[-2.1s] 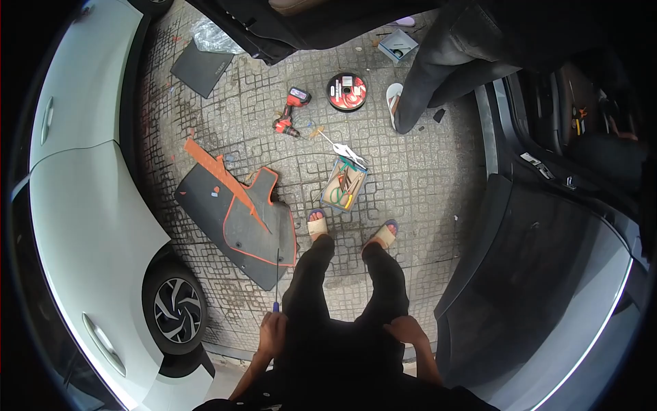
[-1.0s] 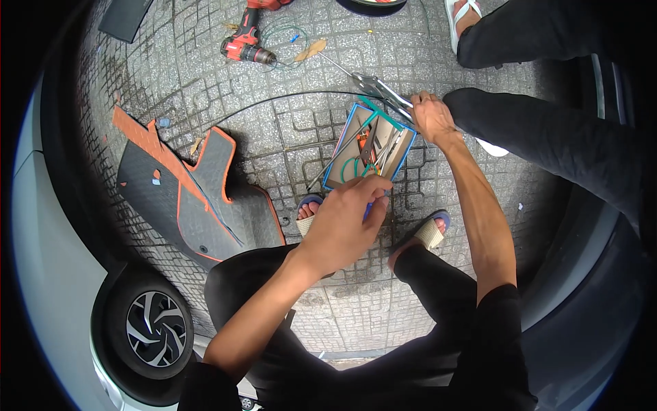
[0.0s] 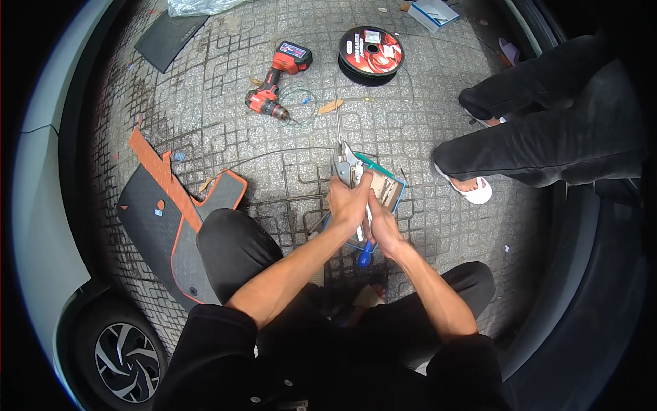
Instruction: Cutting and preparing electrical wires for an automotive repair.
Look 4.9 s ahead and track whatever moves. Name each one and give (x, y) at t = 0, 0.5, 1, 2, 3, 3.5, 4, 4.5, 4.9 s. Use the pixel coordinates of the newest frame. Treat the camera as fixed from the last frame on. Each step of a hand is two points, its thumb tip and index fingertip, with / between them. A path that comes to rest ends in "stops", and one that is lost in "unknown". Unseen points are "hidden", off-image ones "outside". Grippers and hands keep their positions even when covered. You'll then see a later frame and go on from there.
silver locking pliers: (354, 185) (360, 188) (362, 185) (344, 185) (356, 171) (371, 177) (394, 178) (418, 195) (435, 202)
thin metal rod: (340, 145) (356, 116) (361, 115) (319, 112) (301, 106) (348, 96) (387, 104) (425, 144) (443, 135)
left hand: (368, 174)/(350, 184) (376, 175)/(349, 185) (382, 175)/(356, 183) (359, 166)/(355, 178) (358, 152)/(367, 146) (383, 164)/(395, 172) (404, 183)/(392, 179) (377, 223)/(370, 219) (372, 231)/(361, 226)
right hand: (373, 191)/(359, 219) (372, 195)/(353, 212) (383, 198)/(356, 222) (350, 227)/(352, 245) (390, 203)/(406, 194) (364, 232)/(356, 232) (361, 223)/(362, 231) (380, 199)/(364, 216) (378, 198)/(373, 221)

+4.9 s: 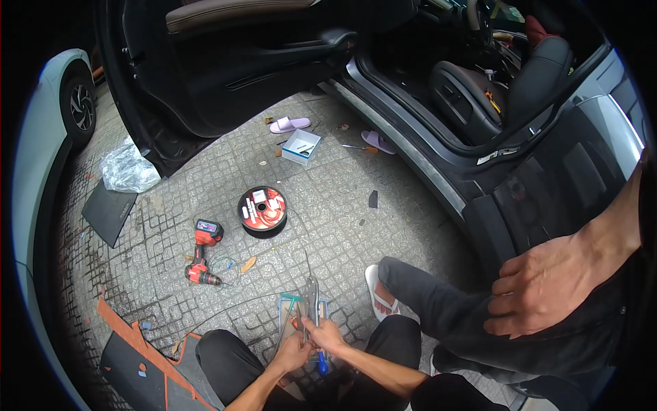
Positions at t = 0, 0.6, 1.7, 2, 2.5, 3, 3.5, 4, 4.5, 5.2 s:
silver locking pliers: (310, 306) (327, 317) (311, 325) (322, 316) (316, 315) (321, 324) (319, 325) (320, 340) (326, 353) (305, 331)
thin metal rod: (308, 263) hidden (290, 278) (313, 264) (308, 264) (314, 274) (306, 275) (311, 308) hidden hidden
left hand: (311, 342)/(304, 342) (321, 335)/(316, 333) (328, 376)/(327, 364) (310, 341)/(325, 350) (302, 339)/(318, 341) (308, 346)/(322, 353) (307, 345)/(318, 366) (309, 355)/(319, 378) (304, 365)/(311, 384) (320, 339)/(314, 341)
right hand: (303, 318)/(310, 335) (325, 308)/(319, 327) (316, 337)/(316, 338) (325, 327)/(324, 340) (314, 329)/(316, 334) (317, 337)/(318, 341) (321, 336)/(319, 345) (322, 348)/(322, 364) (332, 354)/(336, 373) (306, 358)/(313, 344)

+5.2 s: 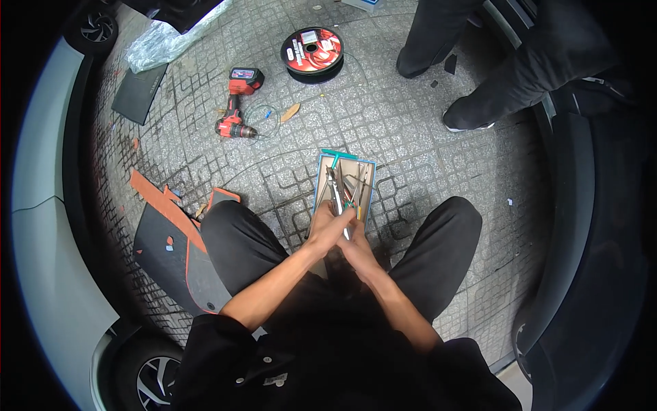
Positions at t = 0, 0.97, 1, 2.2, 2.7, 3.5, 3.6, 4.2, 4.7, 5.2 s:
silver locking pliers: (338, 197) (365, 178) (362, 180) (351, 193) stops
red cordless drill: (237, 103) (237, 103) (237, 103) (227, 101) (198, 168) (209, 168) stops
coil of green wire: (264, 119) (264, 119) (264, 119) (264, 119) (264, 119) (262, 124) (262, 115) (310, 297) outside outside
left hand: (354, 210)/(346, 211) (378, 196)/(367, 187) (379, 197)/(370, 189) (223, 138)/(232, 115) (195, 168)/(198, 165) (178, 166)/(159, 165) (177, 180)/(167, 180) (317, 255)/(322, 254) (296, 392)/(290, 382) outside
right hand: (332, 232)/(345, 215) (352, 226)/(358, 224) (352, 225)/(357, 222) (408, 273)/(427, 248) (396, 137)/(402, 129) (268, 105)/(271, 100) (260, 96)/(262, 93) (357, 269)/(353, 260) (382, 356)/(388, 347) (155, 358)/(177, 356)

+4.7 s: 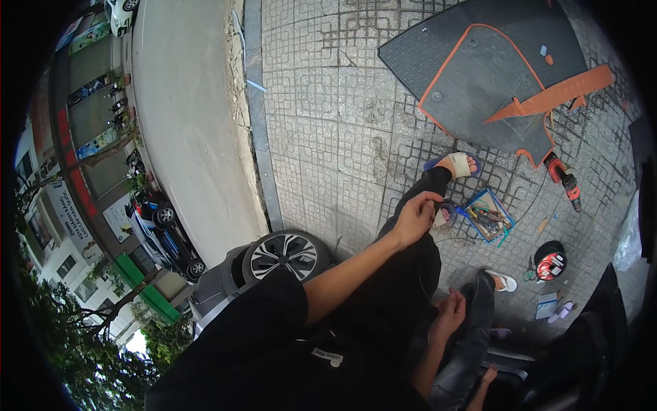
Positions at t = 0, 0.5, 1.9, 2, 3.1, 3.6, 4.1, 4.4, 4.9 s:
coil of green wire: (430, 252) (331, 269) (231, 166) (230, 164) (172, 229) (204, 264) (253, 331) (262, 336) (353, 391)
left hand: (433, 205)/(440, 200) (242, 194)/(251, 199) (277, 188)/(275, 196) (255, 174)/(252, 180) (184, 209)/(192, 214) (220, 232)/(233, 236) (261, 304)/(270, 298) (268, 311)/(272, 303) (358, 347)/(358, 333)
right hand: (453, 294)/(452, 291) (521, 283)/(515, 274) (247, 141)/(248, 137) (234, 146)/(235, 142) (179, 218)/(180, 209) (209, 252)/(211, 242) (256, 317)/(259, 308) (268, 332)/(268, 321) (363, 384)/(362, 376)

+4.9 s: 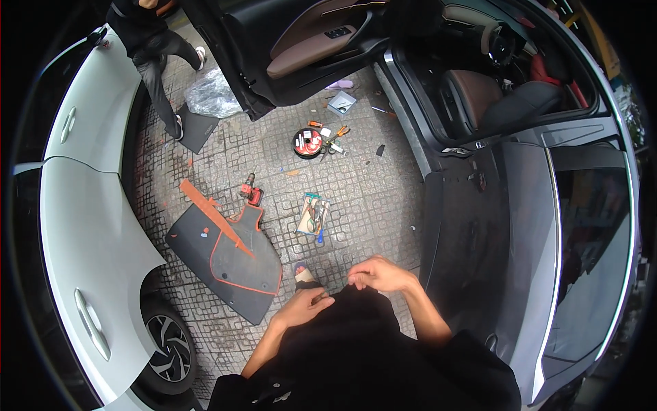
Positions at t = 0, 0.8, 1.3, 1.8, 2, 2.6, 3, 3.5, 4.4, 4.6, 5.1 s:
coil of green wire: (342, 291) (328, 164) (326, 158) (325, 172) (318, 176) (326, 186) (310, 215) (289, 192) (289, 184) (285, 188) (281, 192)
orange-handled screwdriver: hidden (370, 108) (397, 114) (349, 108) (324, 111) (324, 111) (322, 118) (318, 133) (279, 145) (278, 176) (275, 183)
white and blue cardboard box: (341, 103) (341, 103) (341, 103) (341, 103) (345, 102) (322, 125) (286, 173) (280, 179) stops
left hand: (330, 300)/(325, 304) (334, 173)/(331, 172) (327, 157)/(328, 165) (325, 172)/(323, 175) (323, 178)/(321, 179) (330, 185)/(328, 191) (310, 215)/(311, 218) (280, 192)/(287, 196) (275, 189)/(284, 189) (271, 195)/(280, 195) (268, 196)/(276, 198)
right hand: (356, 278)/(354, 282) (338, 165)/(340, 168) (394, 113)/(397, 110) (353, 102)/(352, 105) (348, 107)/(350, 109) (335, 126)/(336, 129) (299, 174)/(302, 176) (324, 127)/(327, 127) (298, 142)/(298, 144) (291, 170)/(293, 170) (299, 126)/(300, 124)

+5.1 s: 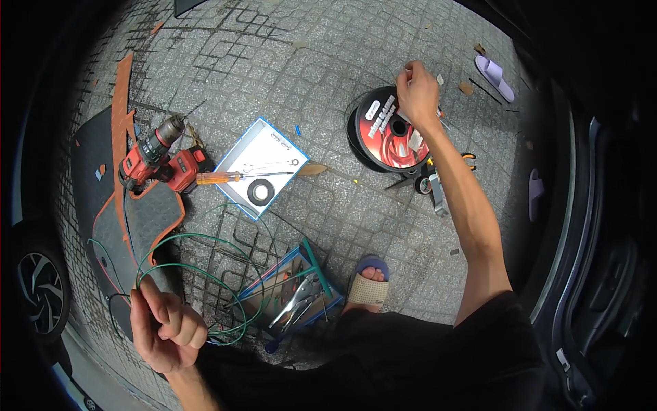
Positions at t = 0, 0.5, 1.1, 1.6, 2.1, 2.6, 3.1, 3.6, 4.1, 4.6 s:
coil of green wire: (195, 283) (179, 276) (174, 273) (188, 254) (176, 257) (185, 255) (186, 254) (178, 262) (199, 252) (173, 265)
orange hex key set: (430, 87) (430, 90) (264, 179) stops
black tape roll: hidden hidden hidden (406, 196) (239, 171) stops
black tape roll: (423, 185) (423, 185) hidden hidden hidden hidden (391, 179) (260, 159) stops
flat metal pry tool: (438, 195) (438, 195) (438, 195) (438, 195) (438, 195) hidden hidden hidden (417, 206) (294, 177)
left hand: (132, 289)/(157, 315) (114, 282)/(137, 305) (108, 286)/(131, 309) (117, 259)/(137, 285) (108, 270)/(129, 295) (117, 271)/(140, 295) (116, 267)/(139, 293) (111, 278)/(134, 302) (126, 265)/(150, 290) (107, 281)/(131, 304)
right hand: (399, 79)/(403, 77) (430, 100)/(439, 93) (315, 134)/(321, 124) (408, 196)/(416, 189) (378, 191)/(378, 180) (402, 197)/(400, 188) (393, 192)/(393, 183) (312, 174)/(317, 158) (411, 210)/(408, 196) (289, 170)/(299, 166)

